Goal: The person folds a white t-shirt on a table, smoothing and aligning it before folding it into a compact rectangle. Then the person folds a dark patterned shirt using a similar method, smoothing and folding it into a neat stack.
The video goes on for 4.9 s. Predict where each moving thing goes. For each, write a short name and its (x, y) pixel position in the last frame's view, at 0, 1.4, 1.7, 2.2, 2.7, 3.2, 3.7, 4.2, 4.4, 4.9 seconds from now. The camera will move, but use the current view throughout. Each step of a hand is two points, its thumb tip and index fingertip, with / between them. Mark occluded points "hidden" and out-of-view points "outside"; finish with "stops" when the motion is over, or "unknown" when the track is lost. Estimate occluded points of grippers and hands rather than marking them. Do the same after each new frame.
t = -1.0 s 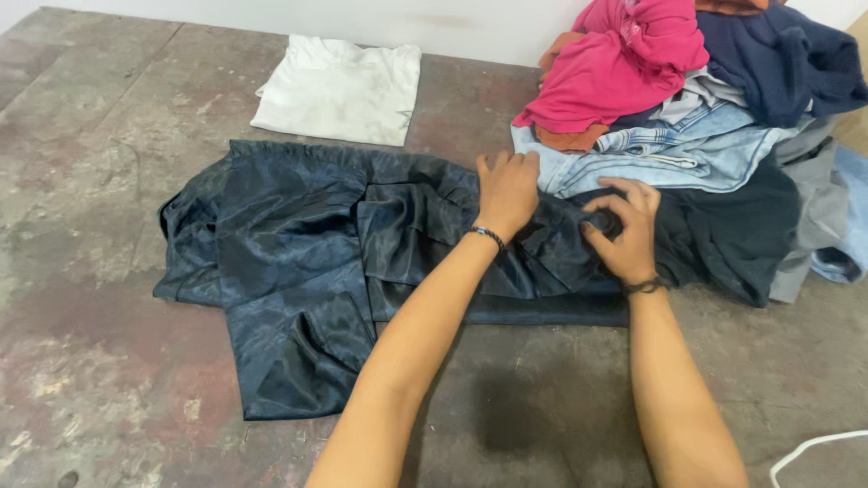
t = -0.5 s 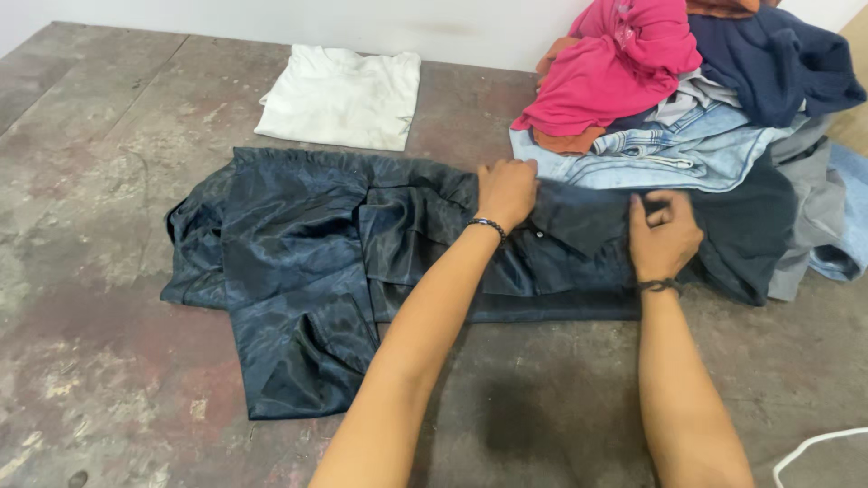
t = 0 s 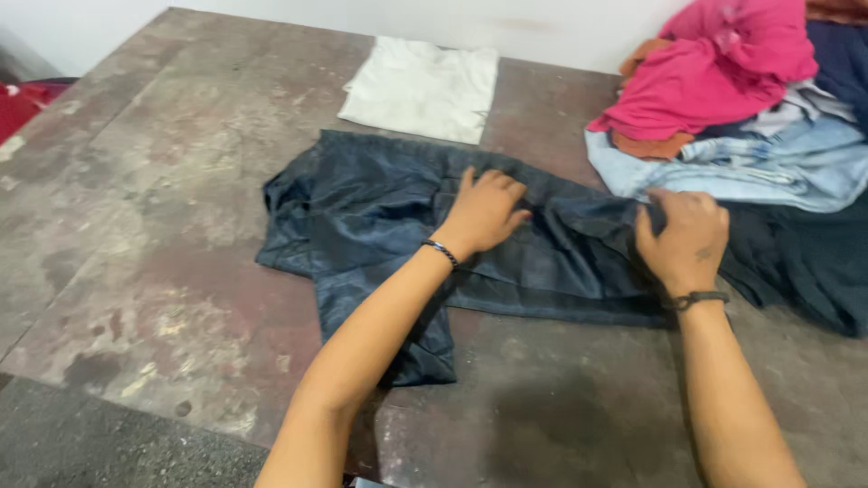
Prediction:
dark navy patterned shirt: (486, 251) (456, 242) (456, 238) (449, 227) (455, 234) (455, 234) (468, 232) (457, 244) (465, 240) (466, 238)
left hand: (523, 215)/(520, 190) (401, 181)/(395, 175) (401, 185)/(393, 176) (580, 232)/(566, 199) (584, 249)/(571, 214) (587, 256)/(576, 220) (471, 208)/(460, 188) (360, 200)/(351, 186) (370, 200)/(351, 185) (352, 206)/(338, 185)
right hand: (632, 213)/(642, 198) (548, 191)/(551, 187) (546, 196)/(552, 196) (619, 259)/(615, 234) (676, 240)/(664, 229) (637, 233)/(659, 204) (520, 210)/(526, 178) (445, 207)/(454, 178) (405, 245)/(399, 203) (389, 267)/(374, 226)

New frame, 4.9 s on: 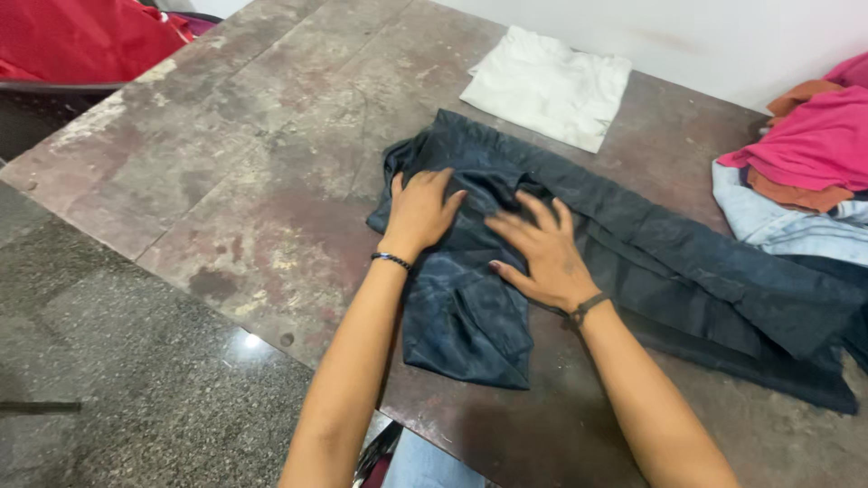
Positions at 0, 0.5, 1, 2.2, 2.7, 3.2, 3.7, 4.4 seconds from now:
left hand: (460, 195)/(449, 172) (458, 188)/(453, 172) (448, 182)/(444, 174) (470, 198)/(473, 192) (462, 130)/(462, 123) (470, 170)/(470, 154) (487, 190)/(502, 168) (535, 190)/(537, 163)
right hand: (494, 264)/(489, 221) (476, 304)/(470, 255) (475, 280)/(470, 252) (687, 195)/(699, 170) (796, 213)/(800, 195) (583, 287)/(586, 252) (620, 262)/(612, 242) (779, 221)/(759, 206)

